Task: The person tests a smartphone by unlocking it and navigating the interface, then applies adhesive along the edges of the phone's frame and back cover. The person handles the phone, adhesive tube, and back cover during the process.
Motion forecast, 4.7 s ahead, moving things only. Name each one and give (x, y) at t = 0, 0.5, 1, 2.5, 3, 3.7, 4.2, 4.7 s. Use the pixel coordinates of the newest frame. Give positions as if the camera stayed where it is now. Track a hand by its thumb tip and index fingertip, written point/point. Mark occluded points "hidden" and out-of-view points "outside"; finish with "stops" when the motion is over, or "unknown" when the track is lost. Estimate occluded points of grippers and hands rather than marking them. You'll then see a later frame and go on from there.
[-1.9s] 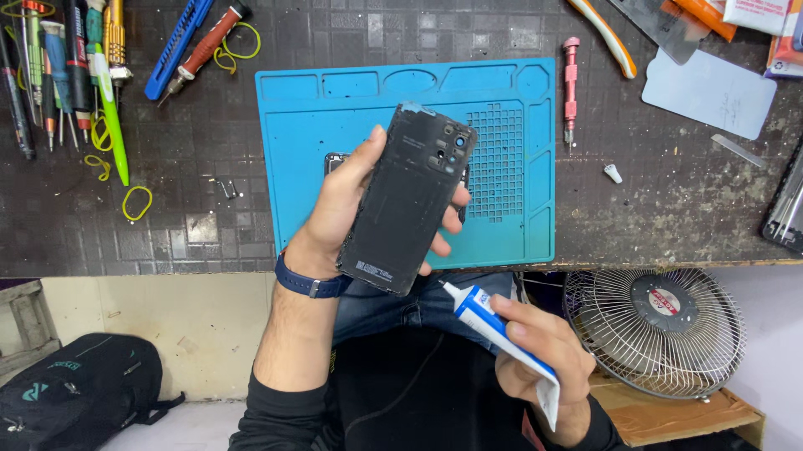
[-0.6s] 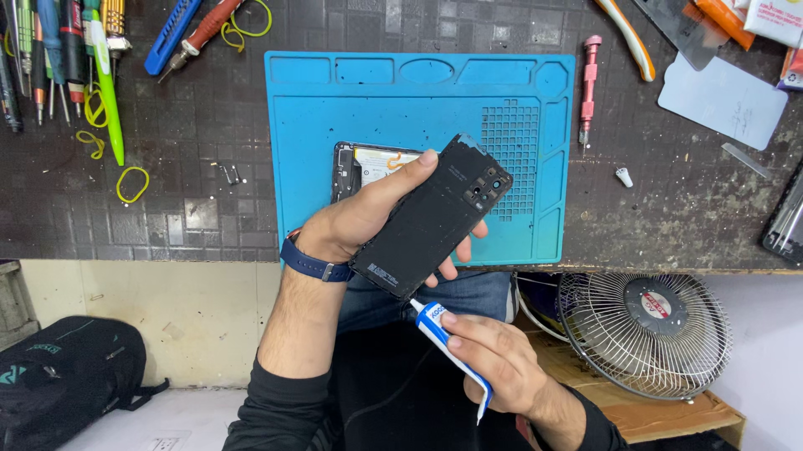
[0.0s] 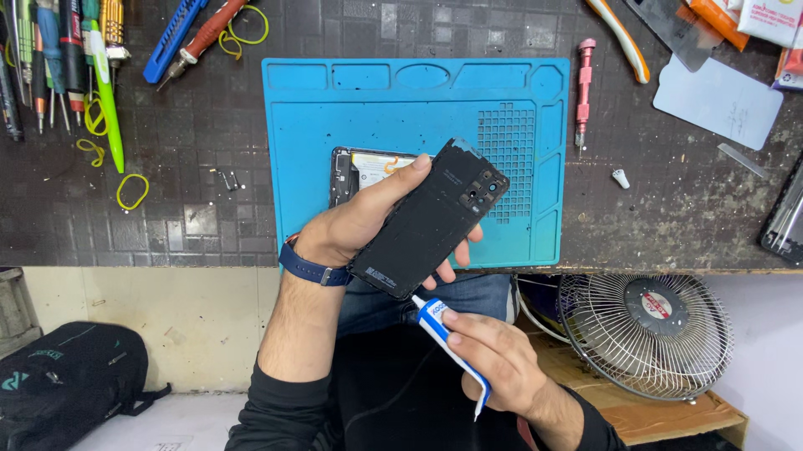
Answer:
blue and white adhesive tube: (455, 348) (463, 337) (478, 325) (500, 307) (512, 301) (539, 283) (537, 290) (546, 285)
left hand: (420, 153)/(471, 219) (425, 156)/(473, 229) (426, 159)/(479, 222) (434, 171)/(473, 224) (436, 179)/(475, 222) stops
right hand: (467, 341)/(460, 330) (463, 346)/(466, 325) (481, 325)/(478, 313) (506, 304)/(510, 286) (516, 297)/(522, 283) (552, 280)/(549, 269) (552, 283)/(549, 273) (564, 288)/(565, 273)

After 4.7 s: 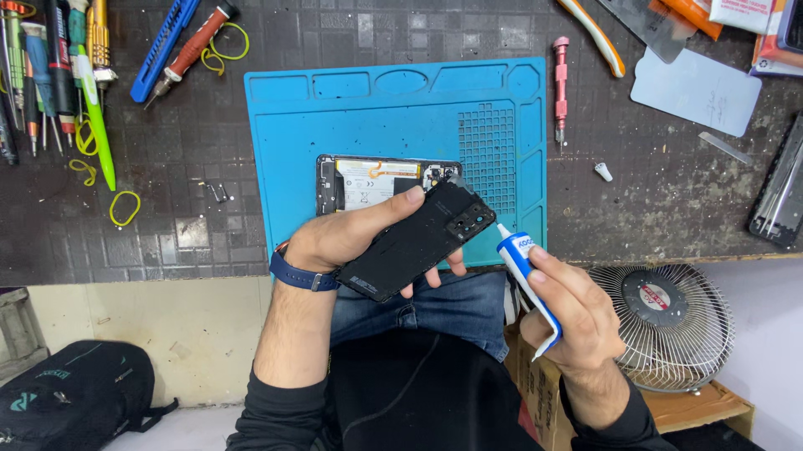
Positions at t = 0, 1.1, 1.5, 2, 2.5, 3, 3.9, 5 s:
blue and white adhesive tube: (531, 283) (495, 259) (488, 259) (498, 258) (502, 256) (507, 259) (516, 266) (526, 271)
right hand: (547, 286)/(548, 270) (500, 265)/(506, 243) (496, 261)/(500, 242) (508, 262)/(512, 240) (515, 269)/(516, 242) (523, 270)/(521, 246) (532, 273)/(532, 250) (536, 278)/(540, 253)

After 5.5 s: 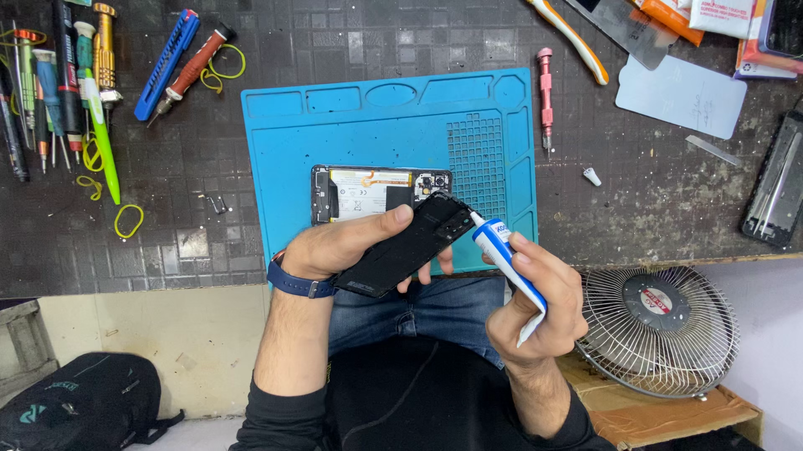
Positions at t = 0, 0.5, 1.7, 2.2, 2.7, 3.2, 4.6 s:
black phone back cover: (404, 247) (406, 247) (410, 246) (409, 243) (358, 173) (400, 286) (398, 290)
blue and white adhesive tube: (511, 268) (516, 271) (525, 282) (596, 211) (599, 177) (651, 238) (630, 277)
left hand: (404, 206)/(446, 242) (405, 208)/(445, 242) (407, 206)/(443, 249) (396, 201)/(445, 238) (333, 202)/(376, 156) (355, 228)/(449, 247) (355, 261)/(436, 248)
right hand: (523, 273)/(526, 253) (527, 277)/(530, 257) (531, 285)/(537, 266) (612, 202)/(624, 202) (604, 182)/(619, 169) (670, 242)/(652, 218) (651, 280)/(628, 245)

